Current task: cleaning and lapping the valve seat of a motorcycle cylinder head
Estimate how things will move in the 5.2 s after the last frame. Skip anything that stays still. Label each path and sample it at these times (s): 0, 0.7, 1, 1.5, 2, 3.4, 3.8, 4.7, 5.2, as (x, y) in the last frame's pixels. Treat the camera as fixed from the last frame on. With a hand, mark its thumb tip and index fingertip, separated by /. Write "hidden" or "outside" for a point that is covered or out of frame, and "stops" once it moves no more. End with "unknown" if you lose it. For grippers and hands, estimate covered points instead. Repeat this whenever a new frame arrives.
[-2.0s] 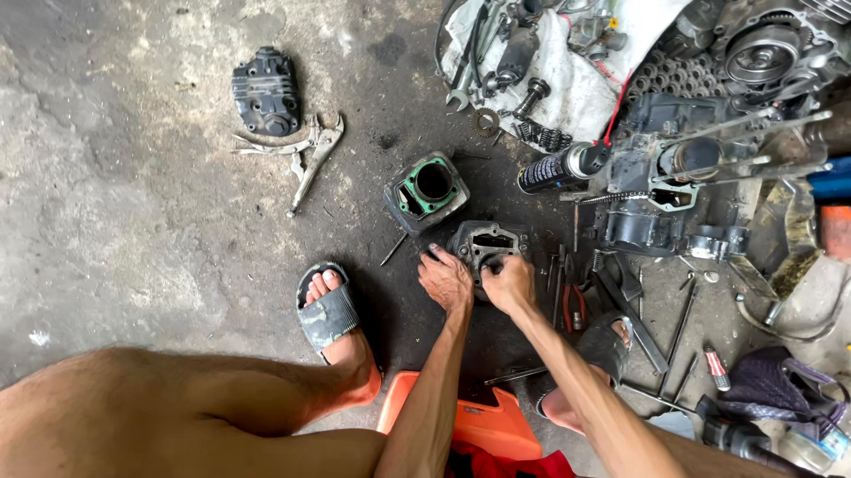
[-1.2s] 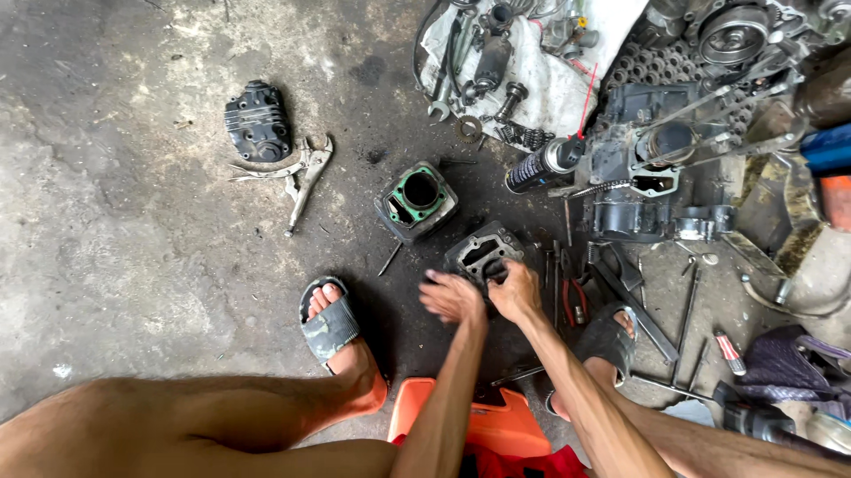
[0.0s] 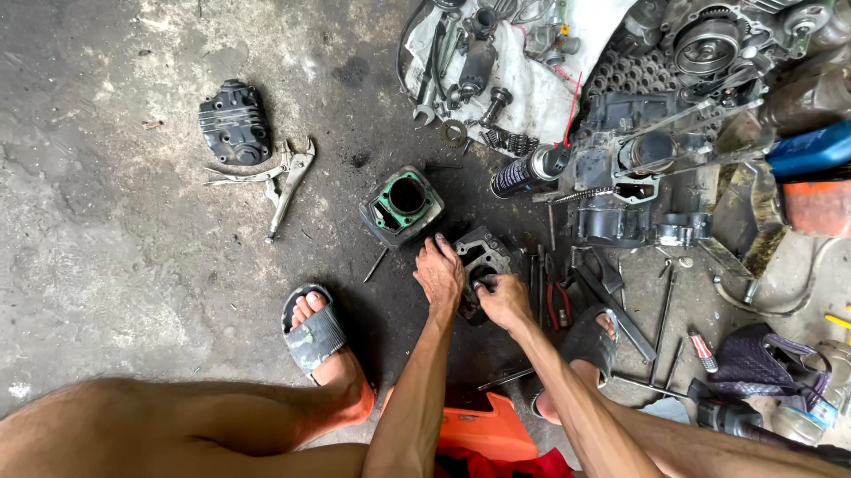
right hand: (477, 287)/(477, 286) (474, 286)/(475, 286) (479, 291)/(479, 292) (478, 285)/(478, 289) (482, 284)/(479, 288) (490, 288)/(481, 289) (485, 294)/(482, 292) (499, 291)/(494, 292) (503, 293)/(497, 290)

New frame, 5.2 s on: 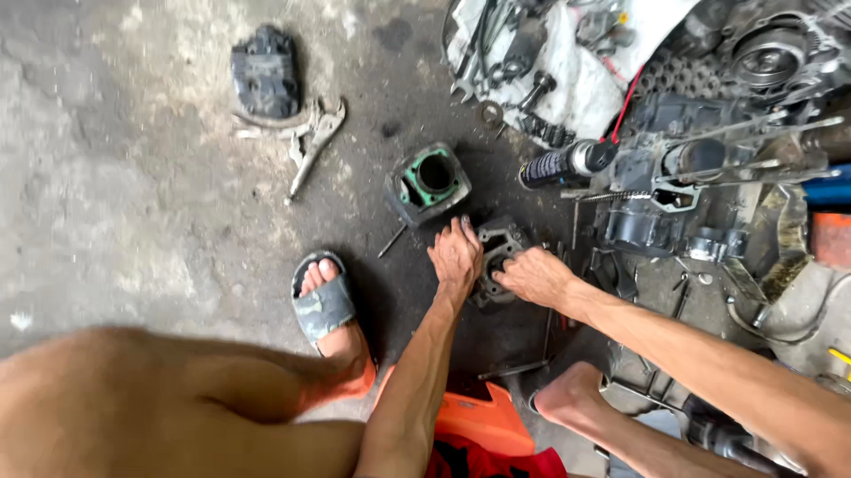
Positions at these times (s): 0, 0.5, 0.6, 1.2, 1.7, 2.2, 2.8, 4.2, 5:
small dark abrasive pad: hidden (525, 269) (510, 267) (497, 261) (500, 265) (532, 258) (526, 264) (495, 263) (519, 266)
right hand: (515, 284)/(509, 281) (515, 273)/(510, 265) (504, 271)/(497, 263) (496, 271)/(499, 259) (499, 273)/(501, 265) (514, 272)/(519, 263) (513, 276)/(518, 263) (496, 269)/(497, 257) (505, 269)/(519, 255)

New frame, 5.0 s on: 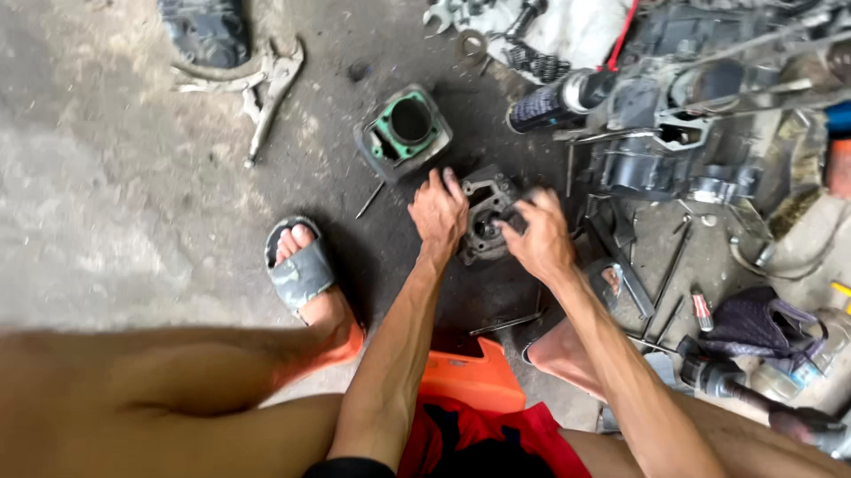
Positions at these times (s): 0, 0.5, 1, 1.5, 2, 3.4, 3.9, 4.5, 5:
grey metal cylinder head: (487, 216) (487, 212) (489, 212) (487, 212) (483, 217) (472, 210) (463, 203) (470, 205) (489, 205)
small dark abrasive pad: (513, 222) (511, 219) (519, 212) (510, 212) hidden (519, 200) (479, 202) (520, 217) (513, 203)
left hand: (448, 173)/(440, 175) (450, 167)/(443, 173) (452, 167)/(442, 172) (452, 169)/(443, 173) (452, 172)/(445, 177) (448, 165)/(430, 181) (428, 170)/(420, 192) (424, 173)/(414, 191) (444, 184)/(417, 205)
right hand: (498, 226)/(512, 210) (500, 224)/(514, 214) (509, 215)/(526, 208) (506, 217)/(519, 214) (488, 229)/(487, 216) (492, 206)/(502, 200) (479, 215)/(477, 208) (498, 215)/(510, 209) (509, 217)/(517, 199)

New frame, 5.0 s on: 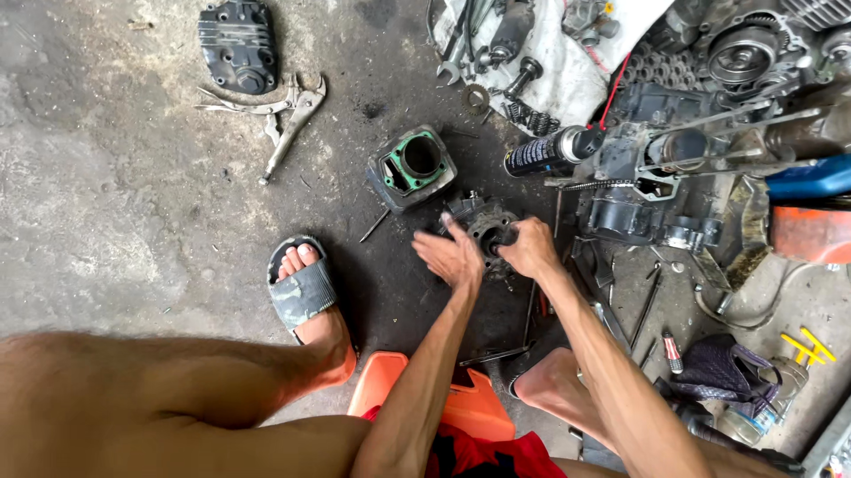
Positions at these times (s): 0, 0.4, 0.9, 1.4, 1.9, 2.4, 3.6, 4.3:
small dark abrasive pad: (505, 236) (521, 218) (512, 227) (504, 235) (539, 229) (524, 225) hidden hidden
left hand: (446, 214)/(417, 233) (463, 207)/(438, 210) (464, 209)/(440, 210) (461, 208)/(438, 209) stops
right hand: (501, 249)/(509, 233) (505, 239)/(523, 232) (498, 246)/(511, 237) (499, 251)/(509, 241) (517, 239)/(526, 236) (512, 238)/(520, 232) (517, 259)/(511, 250) (514, 252)/(511, 252)

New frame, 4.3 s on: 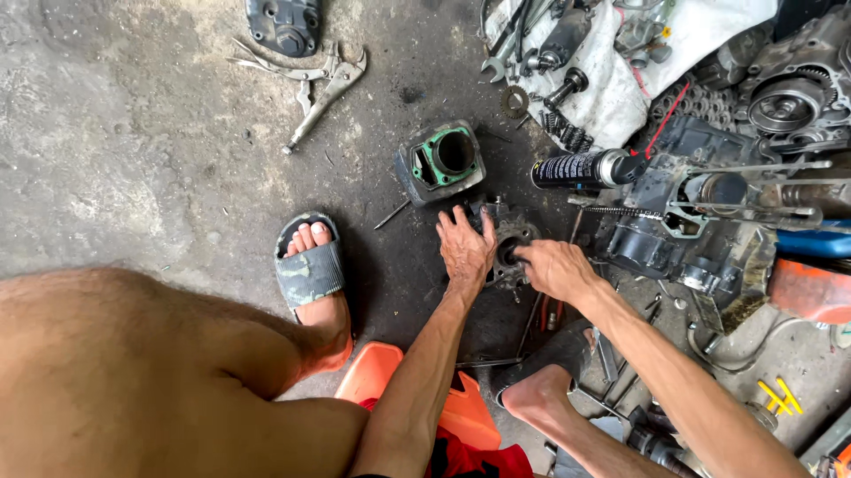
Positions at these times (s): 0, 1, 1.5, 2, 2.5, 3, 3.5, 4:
left hand: (482, 210)/(458, 208) (481, 209)/(457, 205) (483, 211)/(459, 208) (486, 212)/(463, 205) (488, 211)/(467, 206) (494, 214)/(472, 209) stops
right hand: (530, 266)/(526, 265) (516, 264)/(513, 264) (513, 266)/(507, 262) (509, 270)/(514, 257) (512, 270)/(510, 274) (526, 265)/(524, 274) (533, 274)/(525, 268) (516, 262)/(517, 264)

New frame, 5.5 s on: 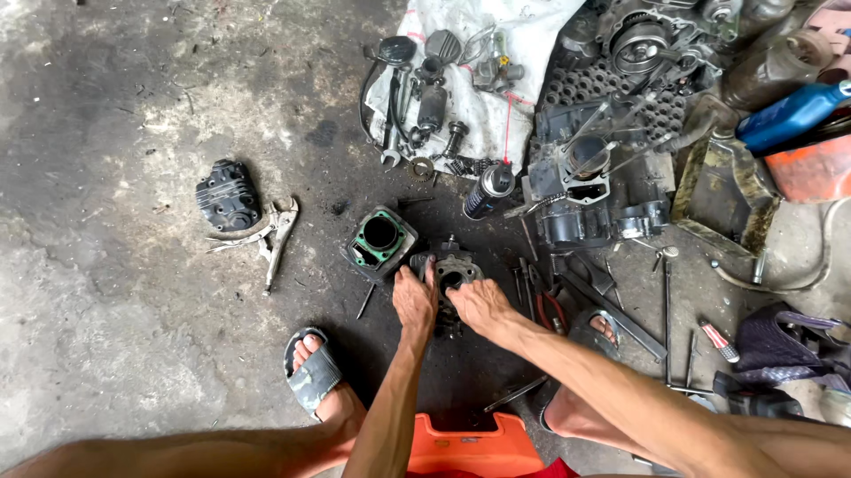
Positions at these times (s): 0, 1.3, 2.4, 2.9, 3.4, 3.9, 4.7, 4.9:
small dark abrasive pad: hidden hidden hidden (490, 285) hidden hidden (473, 281) (478, 283)
left hand: (432, 260)/(408, 269) (420, 262)/(404, 274) (420, 265)/(404, 274) stops
right hand: (451, 293)/(463, 308) (456, 302)/(454, 302) (454, 300)/(455, 305) (480, 297)/(480, 292) (474, 310)/(450, 293) (479, 295)/(453, 279) (465, 291)/(476, 280) (467, 292)/(475, 286)

